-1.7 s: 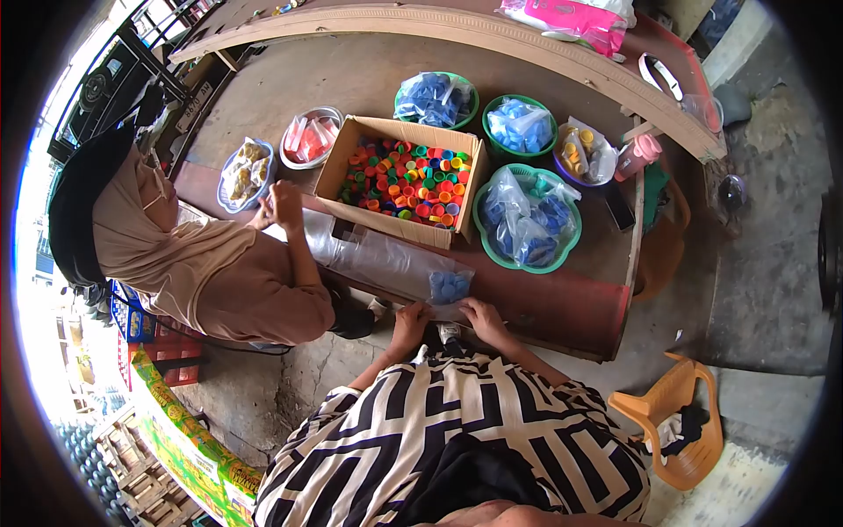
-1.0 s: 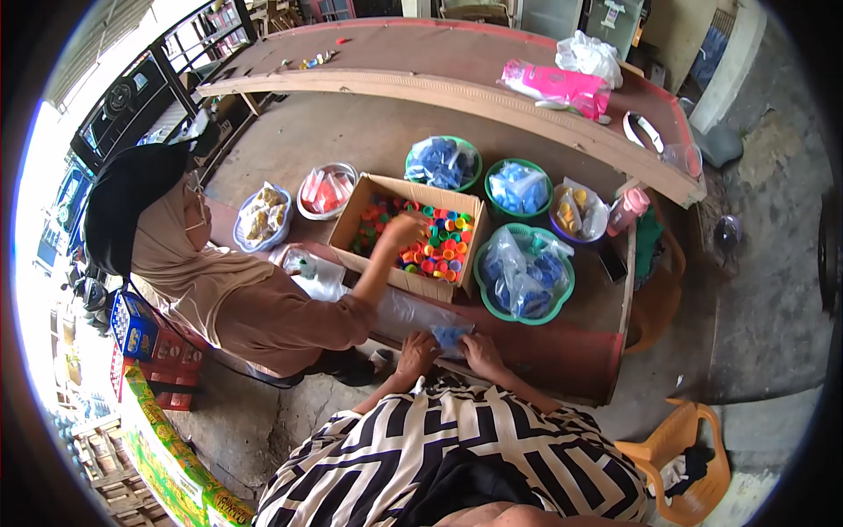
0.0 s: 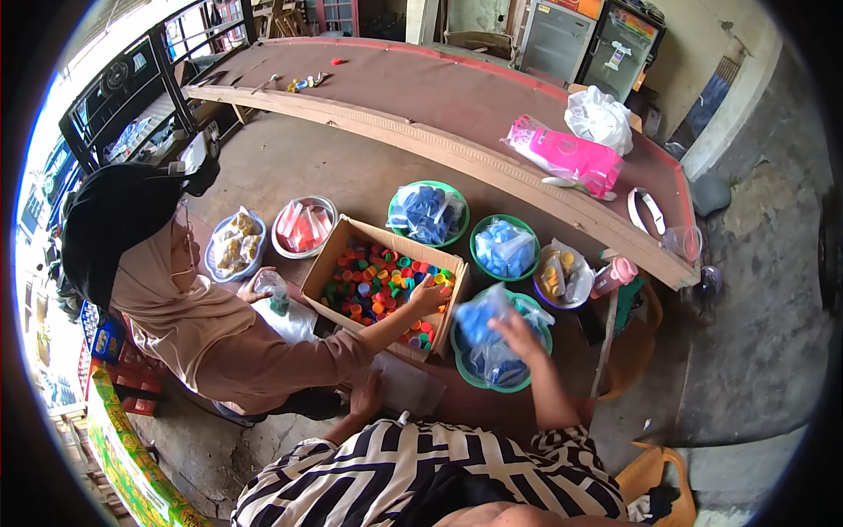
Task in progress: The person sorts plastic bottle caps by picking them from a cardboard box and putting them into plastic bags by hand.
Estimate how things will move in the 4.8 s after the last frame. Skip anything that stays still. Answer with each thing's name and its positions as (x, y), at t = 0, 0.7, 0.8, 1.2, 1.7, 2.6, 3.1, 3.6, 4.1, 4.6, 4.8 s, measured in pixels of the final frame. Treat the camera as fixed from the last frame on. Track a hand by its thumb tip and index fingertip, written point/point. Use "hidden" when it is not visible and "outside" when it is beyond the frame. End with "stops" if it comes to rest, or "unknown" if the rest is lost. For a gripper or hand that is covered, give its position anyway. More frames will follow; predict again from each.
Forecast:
clear bag packed with light blue caps: (483, 314) (501, 245) stops
clear plastic bag: (406, 383) (406, 383) (406, 383) (406, 383) (406, 383) (406, 383) (395, 384) (364, 391) (367, 375) (346, 342) (345, 335)
left hand: (382, 380)/(379, 369) (387, 381)/(382, 362) (387, 381)/(381, 362) (388, 385)/(382, 364) (396, 400)/(394, 387) (422, 407)/(420, 401) (415, 398)/(408, 389) (400, 387)/(390, 385) (384, 377)/(376, 380) (370, 365)/(368, 362) (372, 362)/(378, 359)
right hand: (490, 318)/(488, 303) (515, 236)/(524, 221) (517, 237)/(521, 226) (490, 300)/(488, 293) (438, 393)/(438, 384) (432, 383)/(440, 378) (423, 375)/(430, 371) (404, 392)/(404, 387) (400, 387)/(403, 385) (413, 301)/(413, 297) (401, 283)/(400, 275)

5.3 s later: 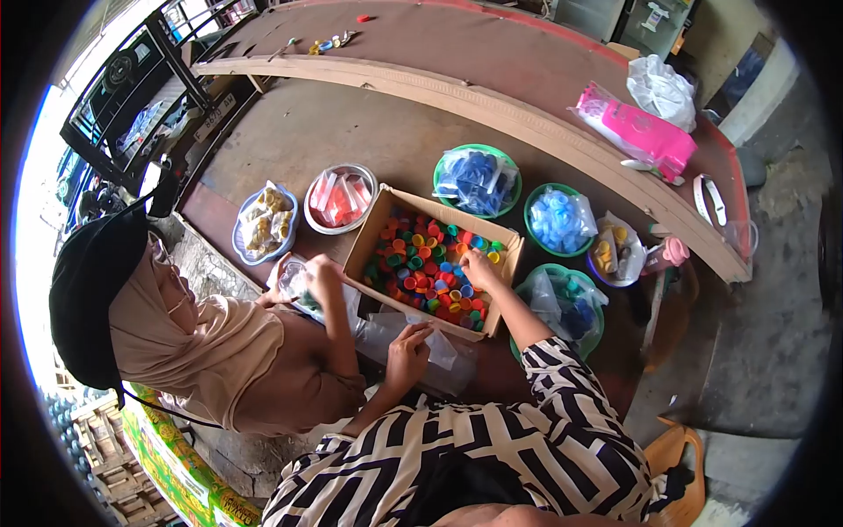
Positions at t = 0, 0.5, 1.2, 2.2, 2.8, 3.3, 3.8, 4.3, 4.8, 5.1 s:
clear plastic bag: (415, 337) (430, 370) (444, 383) (440, 345) (441, 345) (445, 358) (442, 366) (446, 368) (445, 375) (447, 367)
bright blue bottle cap: (479, 242) (479, 242) (479, 242) (479, 242) (479, 242) (447, 309) hidden hidden hidden hidden
left hand: (422, 340)/(431, 325) (431, 376)/(436, 356) (435, 370)/(442, 339) (426, 347)/(434, 319) (426, 348)/(437, 320) (425, 355)/(433, 328) (423, 370)/(430, 341) stops
right hand: (459, 265)/(461, 263) (448, 282)/(447, 278) (458, 373)/(454, 361) (468, 280)/(470, 276) (468, 270)/(467, 267) (453, 313)/(459, 307) (462, 308)/(459, 305) (463, 315)/(458, 310) (456, 350)/(439, 347) (473, 272)/(465, 268)

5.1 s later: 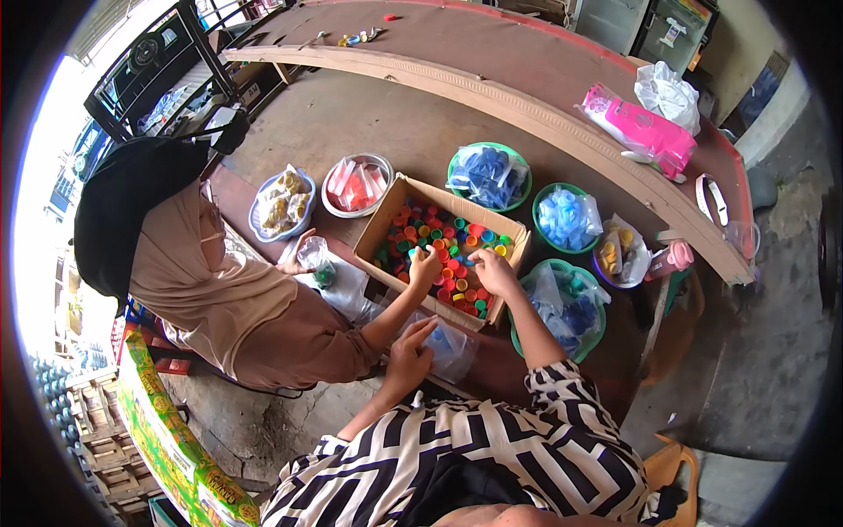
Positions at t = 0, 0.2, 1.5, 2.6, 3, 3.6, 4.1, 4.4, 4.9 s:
clear plastic bag: (445, 343) (444, 340) (439, 347) (431, 343) (433, 353) (430, 344) (442, 327) (436, 336) (409, 347)
left hand: (427, 346)/(436, 318) (428, 345)/(437, 319) (419, 352)/(428, 324) (414, 347)/(422, 320) (415, 357)/(424, 329) (409, 350)/(419, 323) (423, 331)/(438, 304) (415, 337)/(427, 311) (386, 356)/(393, 326)
right hand: (479, 260)/(472, 256) (469, 252)/(464, 247) (477, 258)/(476, 250) (437, 292)/(441, 270) (460, 310)/(462, 288) (485, 236)/(483, 228) (456, 263)/(453, 261) (451, 259)/(456, 259) (452, 266)/(449, 262)

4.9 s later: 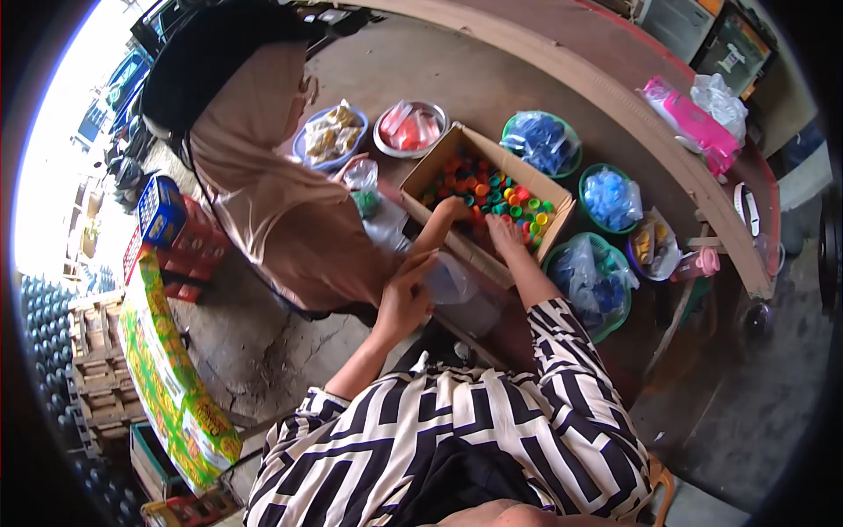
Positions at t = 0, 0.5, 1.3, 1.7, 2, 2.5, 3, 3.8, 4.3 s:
clear plastic bag: (448, 281) (452, 287) (474, 264) (464, 258) (466, 254) (476, 275) (459, 305) (452, 296) (455, 296)
left hand: (422, 286)/(437, 256) (429, 293)/(444, 264) (451, 268)/(468, 238) (442, 261)/(459, 233) (443, 256)/(459, 228) (456, 278)/(472, 249) (433, 316)/(447, 283) (426, 297)/(443, 268) (433, 300)/(450, 270)
right hand: (494, 221)/(491, 216) (488, 228)/(496, 216) (499, 212)/(487, 218) (496, 231)/(494, 223) (493, 236)/(499, 223) (498, 272)/(507, 244) (517, 253)/(519, 245) (495, 235)/(493, 230) (511, 229)/(506, 226)

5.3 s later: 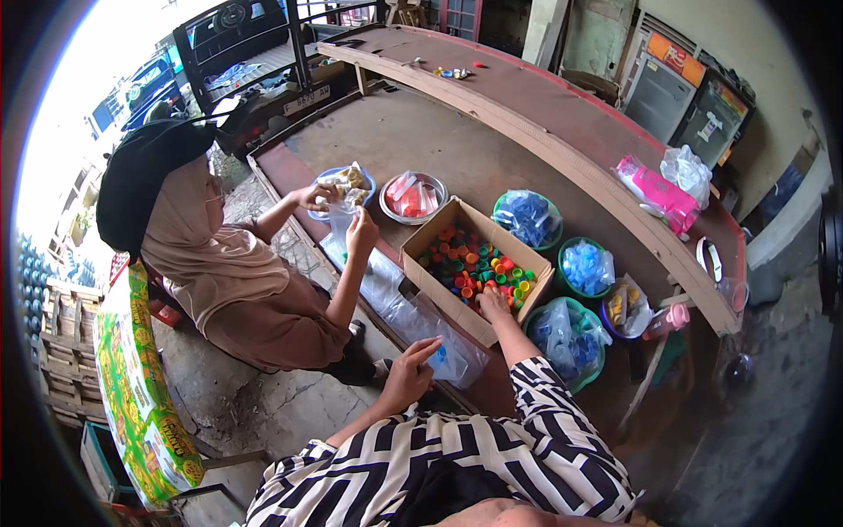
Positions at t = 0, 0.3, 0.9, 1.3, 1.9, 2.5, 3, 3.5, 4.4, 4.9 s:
clear plastic bag: (448, 358) (448, 353) (452, 332) (456, 324) (465, 317) (452, 320) (457, 315) (450, 311) (464, 303) (465, 327)
light blue bottle cap: hidden hidden hidden hidden hidden hidden hidden hidden (498, 270) (508, 296)
left hand: (426, 364)/(442, 339) (425, 360)/(443, 334) (430, 333)/(447, 310) (436, 323)/(452, 303) (448, 311)/(463, 293) (430, 319)/(446, 296) (438, 313)/(453, 292) (431, 312)/(447, 290) (447, 300)/(464, 281) (446, 325)/(464, 302)
right hand: (480, 302)/(478, 296) (492, 291)/(492, 291) (488, 302)/(487, 295) (458, 279)/(455, 275) (490, 293)/(495, 283) (484, 299)/(481, 296) (474, 284)/(478, 270) (468, 247)/(466, 243) (493, 273)/(495, 264) (506, 301)/(511, 289)

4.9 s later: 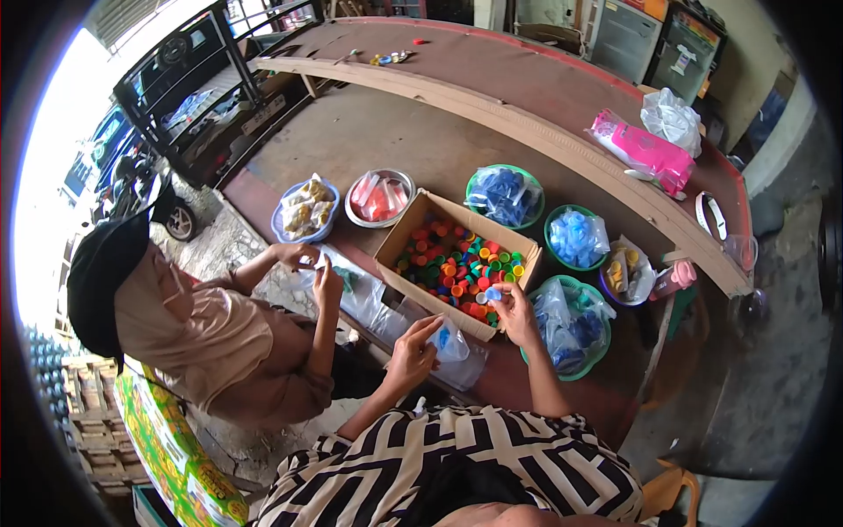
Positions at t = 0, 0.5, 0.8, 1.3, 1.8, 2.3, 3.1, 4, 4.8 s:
clear plastic bag: (449, 341) (437, 339) (429, 337) (419, 314) (426, 322) (424, 347) (421, 312) (431, 348) (436, 366)
right hand: (490, 300)/(494, 286) (464, 326)/(464, 310) (445, 265)/(443, 257) (423, 222)/(426, 216) (434, 296)/(437, 286) (431, 273)/(429, 267) (424, 242)/(427, 240) (444, 323)/(444, 306) (451, 369)/(456, 352)

